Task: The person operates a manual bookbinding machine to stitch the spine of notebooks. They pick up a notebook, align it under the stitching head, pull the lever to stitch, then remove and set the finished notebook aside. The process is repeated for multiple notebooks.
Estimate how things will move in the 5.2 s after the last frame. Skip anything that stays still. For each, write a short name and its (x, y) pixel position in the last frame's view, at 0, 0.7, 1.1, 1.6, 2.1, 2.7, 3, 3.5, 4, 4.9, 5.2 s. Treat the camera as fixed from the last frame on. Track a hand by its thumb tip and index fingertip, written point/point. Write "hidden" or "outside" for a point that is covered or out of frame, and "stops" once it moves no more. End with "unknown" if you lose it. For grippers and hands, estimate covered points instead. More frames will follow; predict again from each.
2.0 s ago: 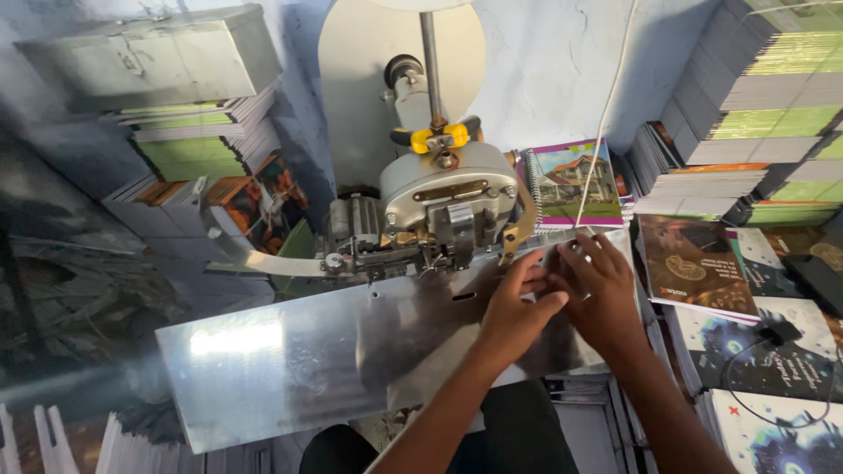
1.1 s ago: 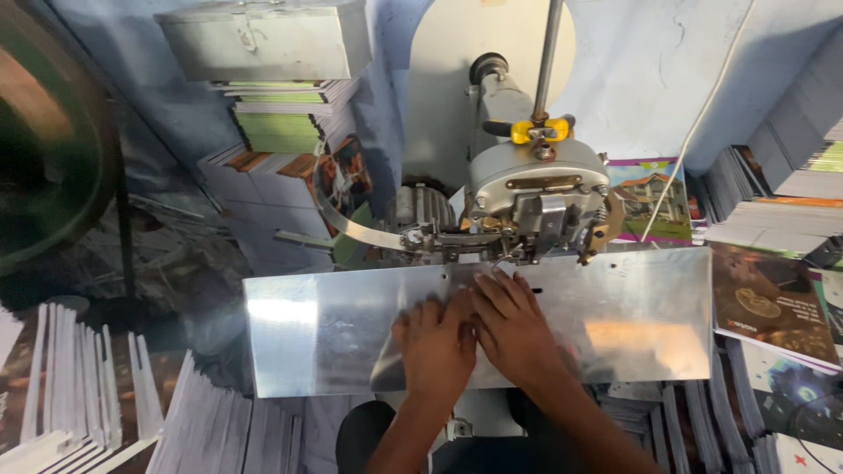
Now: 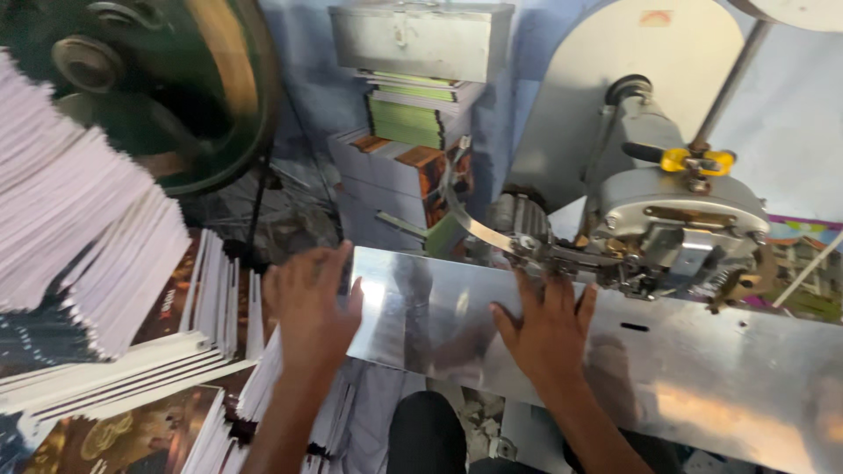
blue and white notebook with robot face cover: hidden outside outside outside outside outside outside (140, 209) (346, 311) (449, 339) (444, 340)
left hand: (359, 284)/(346, 245) (98, 218)/(70, 197) outside outside outside (65, 228)/(57, 216) (119, 261)/(111, 229) (278, 334)/(220, 264) (327, 239)/(308, 175) (419, 291)/(421, 269) (354, 271)/(345, 257)
right hand: (493, 309)/(521, 266) (491, 312)/(522, 274) (493, 312)/(523, 275) (494, 313)/(524, 275) (409, 314)/(425, 280) (179, 167)/(177, 202) (141, 189)/(129, 205) (296, 238)/(288, 222) (444, 313)/(430, 289) (534, 353)/(522, 326) (536, 357)/(522, 338)

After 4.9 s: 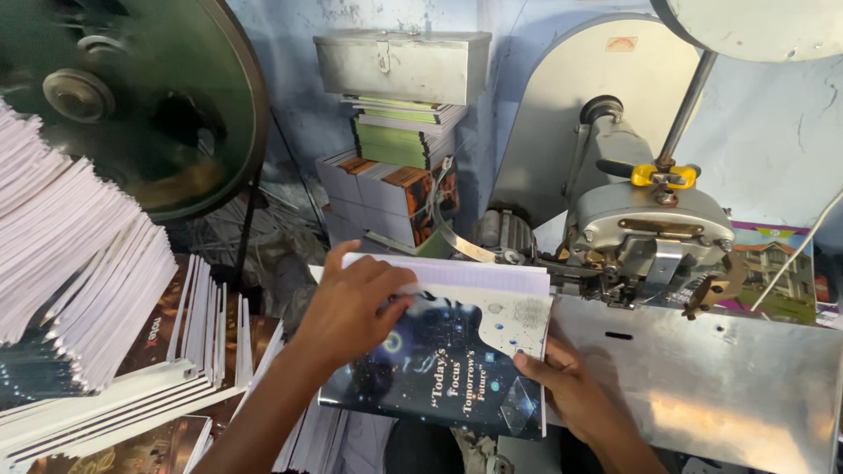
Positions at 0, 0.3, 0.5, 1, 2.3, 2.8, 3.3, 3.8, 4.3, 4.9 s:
blue and white notebook with robot face cover: (437, 349) (433, 351) (428, 342) (387, 345) (338, 278) (364, 315) (396, 325) (404, 334) (447, 344) (485, 351)
left hand: (406, 303)/(407, 281) (341, 286)/(333, 272) (327, 323)/(334, 311) (306, 377)/(301, 338) (157, 298)/(225, 295) (275, 282)/(285, 273) (331, 274)/(336, 269) (341, 278)/(335, 276) (380, 284)/(365, 284) (415, 288)/(398, 289)
right hand: (521, 360)/(509, 335) (524, 364)/(509, 346) (516, 357)/(506, 333) (483, 337)/(469, 315) (419, 334)/(408, 325) (444, 308)/(435, 309) (472, 297)/(474, 316) (472, 301)/(485, 322) (521, 306)/(536, 332) (565, 312)/(582, 337)

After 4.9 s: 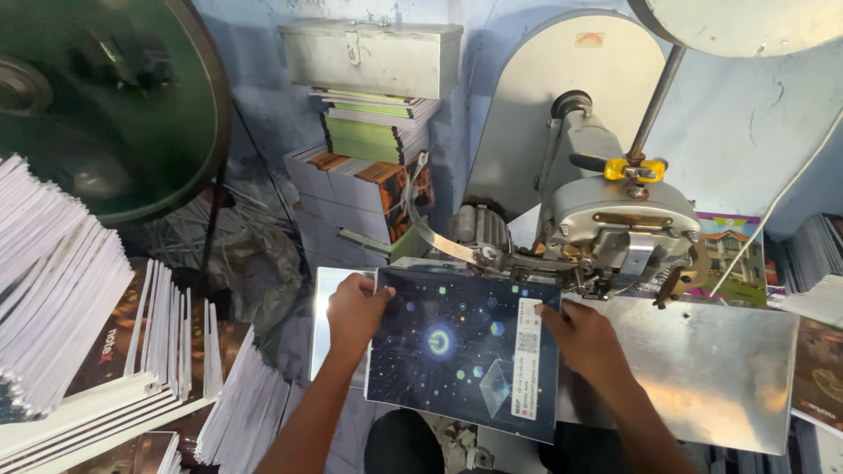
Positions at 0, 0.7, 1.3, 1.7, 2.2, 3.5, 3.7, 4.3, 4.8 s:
blue and white notebook with robot face cover: (464, 352) (528, 352) (544, 356) (547, 356) (560, 360) (616, 367) (635, 368) (671, 372) (680, 373)
left hand: (392, 290)/(374, 292) (450, 296)/(431, 277) (467, 302)/(453, 276) (468, 302)/(451, 277) (482, 305)/(481, 290) (532, 316)/(535, 297) (548, 323)/(552, 301) (578, 330)/(582, 303) (584, 333)/(588, 303)
right hand: (541, 309)/(558, 333) (611, 320)/(640, 325) (629, 329)/(639, 289) (630, 329)/(639, 288) (627, 331)/(644, 291) (635, 333)/(659, 287) (622, 333)/(636, 289) (630, 339)/(637, 291) (638, 337)/(645, 290)

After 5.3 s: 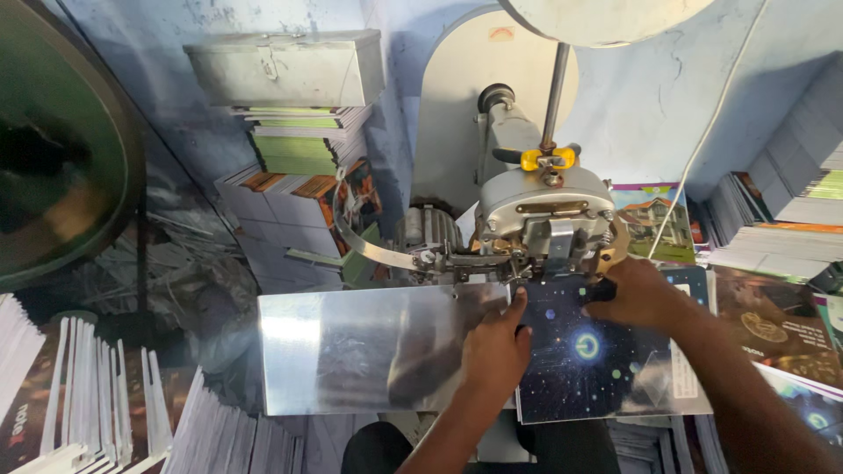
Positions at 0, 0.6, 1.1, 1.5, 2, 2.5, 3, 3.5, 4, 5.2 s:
blue and white notebook with robot face cover: (611, 345) (658, 326) (715, 317) (759, 285) (715, 254) (719, 301) (744, 287) (770, 293) (764, 289) (779, 378)
left hand: (528, 332)/(524, 290) (590, 367)/(573, 326) (692, 385)/(668, 322) (795, 405)/(738, 315) (707, 314)/(728, 288) (671, 326)/(674, 303) (665, 314)/(679, 306) (685, 323)/(688, 313) (686, 305)/(678, 287) (635, 318)/(613, 293)
right hand: (589, 317)/(585, 278) (651, 305)/(640, 259) (725, 306)/(738, 276) (814, 313)/outside (714, 330)/(744, 276) (691, 364)/(687, 329) (825, 399)/(807, 379) (830, 427)/outside (842, 427)/outside (826, 452)/(835, 437)

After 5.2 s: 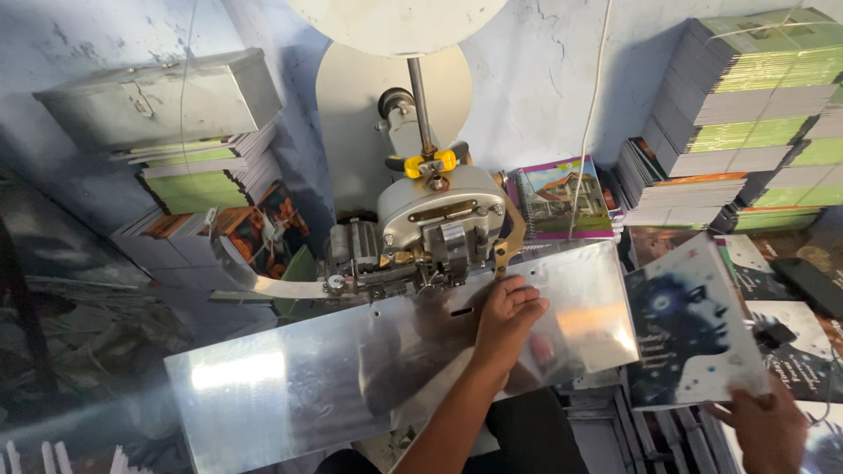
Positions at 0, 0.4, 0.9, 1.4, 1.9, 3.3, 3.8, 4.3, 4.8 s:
blue and white notebook with robot face cover: (689, 327) (650, 316) hidden hidden hidden hidden hidden hidden hidden
left hand: (543, 303)/(525, 281) (539, 306)/(524, 283) (540, 310)/(522, 284) (536, 311)/(516, 284) (458, 351)/(434, 305) (172, 393)/(136, 366) outside outside outside
right hand: (734, 387)/(740, 371) (661, 358)/(685, 355) (674, 305)/(702, 295) (557, 289)/(565, 259) (481, 323)/(477, 294) (304, 368)/(290, 311) (301, 372)/(305, 315) (301, 372)/(304, 317) (309, 374)/(305, 314)

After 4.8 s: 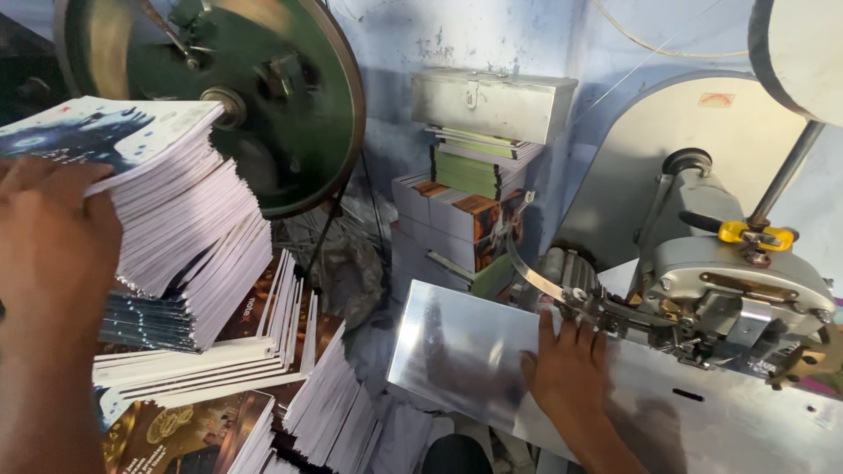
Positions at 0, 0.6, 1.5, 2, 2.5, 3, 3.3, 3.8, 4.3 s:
blue and white notebook with robot face cover: (95, 138) (142, 177) (380, 312) (503, 391) (551, 413) (550, 431) (526, 419) (463, 405) (421, 375)
left hand: (85, 210)/(95, 187) (194, 239)/(203, 221) (403, 348)/(384, 330) (514, 346)/(516, 284) (559, 358)/(563, 326) (455, 332)/(457, 316) (424, 390)/(432, 372) (382, 428)/(383, 385) (335, 401)/(344, 380)
right hand: (522, 357)/(546, 307) (375, 263)/(355, 264) (463, 333)/(456, 317) (594, 409)/(578, 384) (636, 440)/(624, 418) (643, 456)/(645, 437) (620, 437)/(619, 409) (604, 383)/(579, 349) (531, 439)/(510, 405)

